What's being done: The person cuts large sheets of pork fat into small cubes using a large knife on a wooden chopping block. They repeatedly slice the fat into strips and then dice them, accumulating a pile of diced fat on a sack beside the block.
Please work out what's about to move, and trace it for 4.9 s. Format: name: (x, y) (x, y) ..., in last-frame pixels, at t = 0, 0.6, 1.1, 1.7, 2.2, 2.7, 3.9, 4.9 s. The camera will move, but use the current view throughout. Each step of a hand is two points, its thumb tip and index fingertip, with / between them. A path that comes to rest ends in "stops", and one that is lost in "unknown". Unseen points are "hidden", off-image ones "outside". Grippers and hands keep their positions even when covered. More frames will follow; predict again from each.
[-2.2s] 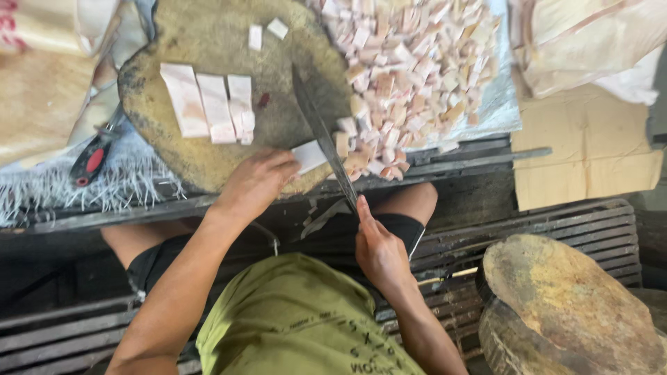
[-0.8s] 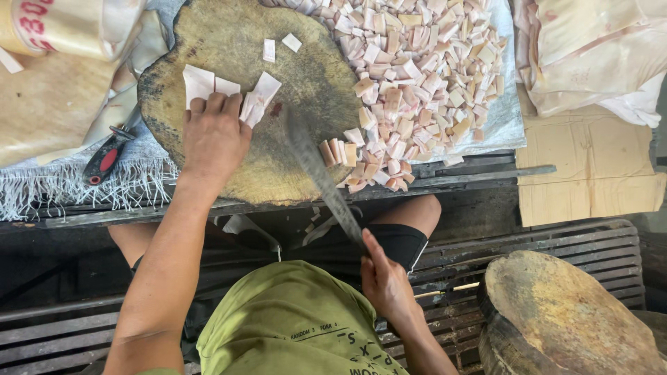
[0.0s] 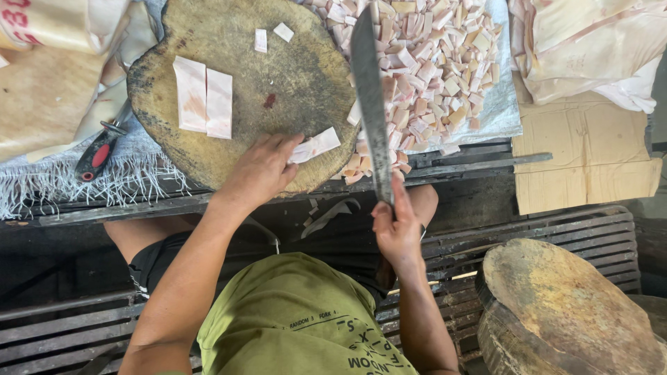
large machete knife: (375, 125) (390, 122) (379, 120) (422, 116) (334, 149) (373, 124) (418, 119) (399, 125)
rectangular pork fat strip: (219, 104) (219, 104) (219, 104) (219, 104) (219, 104) (225, 102) (301, 164) (299, 164)
left hand: (296, 168)/(296, 137) (296, 167)/(294, 146) (298, 165)/(294, 150) (302, 172)/(289, 154) (250, 142)/(236, 115) (244, 130)/(215, 112) (288, 190)/(284, 169) (297, 185)/(288, 166)
right hand: (387, 208)/(397, 173) (395, 223)/(412, 193) (393, 230)/(408, 200) (389, 234)/(412, 210) (362, 240)/(370, 205) (388, 192)/(394, 163) (399, 226)/(422, 202) (390, 238)/(412, 216)

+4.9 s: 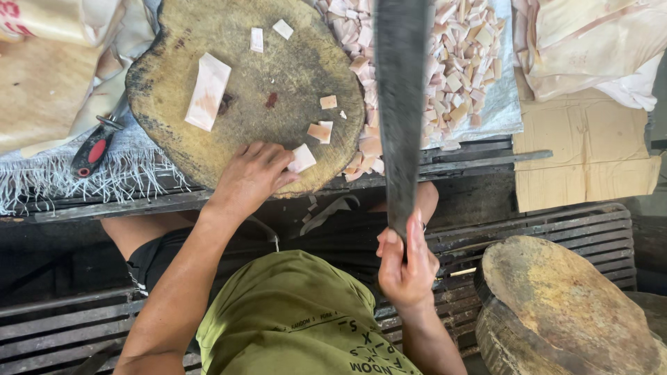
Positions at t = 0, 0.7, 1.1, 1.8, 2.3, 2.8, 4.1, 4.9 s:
large machete knife: (400, 120) (305, 154) (323, 141) (327, 136) (422, 100) (396, 115) (305, 158) (318, 153)
wide pork fat strip with reddish stain: (207, 92) (207, 92) (206, 87) (259, 144) (288, 162) stops
left hand: (297, 180)/(287, 161) (269, 150)/(250, 128) (210, 117)/(181, 82) (258, 170)/(255, 143) (280, 189)/(279, 152) (281, 191)/(276, 167) (291, 184)/(285, 166) (281, 188)/(264, 174)
right hand: (390, 235)/(413, 212) (349, 237)/(355, 211) (359, 237)/(364, 204) (361, 214)/(363, 184) (400, 220)/(422, 197) (391, 225)/(412, 198) (349, 231)/(347, 199) (364, 246)/(369, 212)

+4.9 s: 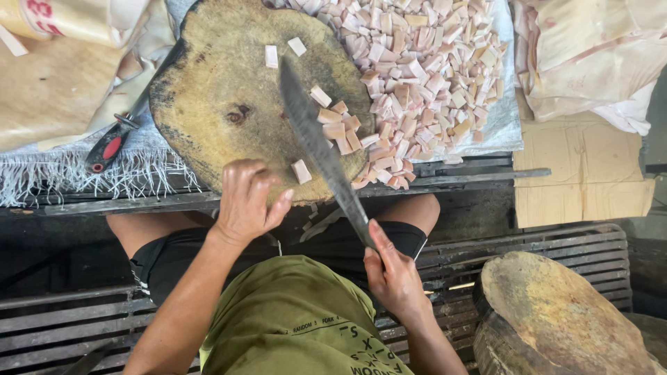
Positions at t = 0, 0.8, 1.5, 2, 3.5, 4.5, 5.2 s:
large machete knife: (327, 161) (329, 110) outside outside (359, 123) (434, 166) (470, 200)
large pork fat sheet: hidden hidden outside outside outside (348, 172) (434, 142)
left hand: (291, 193)/(275, 179) (306, 148)/(305, 119) outside outside (90, 235)/(68, 234) (321, 146)/(307, 97) unknown
right hand: (368, 253)/(375, 220) (339, 167)/(347, 132) (12, 100)/(8, 57) outside (358, 195)/(374, 148) (421, 211)/(438, 184) (468, 209)/(493, 184)

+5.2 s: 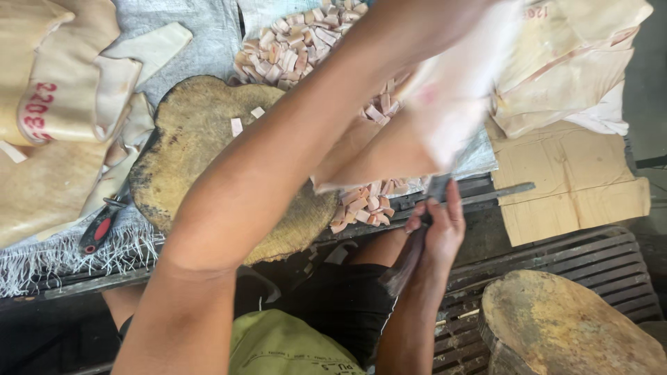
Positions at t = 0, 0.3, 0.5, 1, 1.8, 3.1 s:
large machete knife: (436, 193) (520, 134) (430, 147) (292, 202) (289, 208) (284, 204)
large pork fat sheet: (364, 136) (411, 91) (269, 172) (256, 185) (244, 189) (182, 257)
right hand: (434, 201)/(455, 175) (482, 197)/(515, 165) (416, 230)/(436, 192) (329, 272)/(328, 244) (335, 286)/(331, 257) (322, 275)/(323, 240)

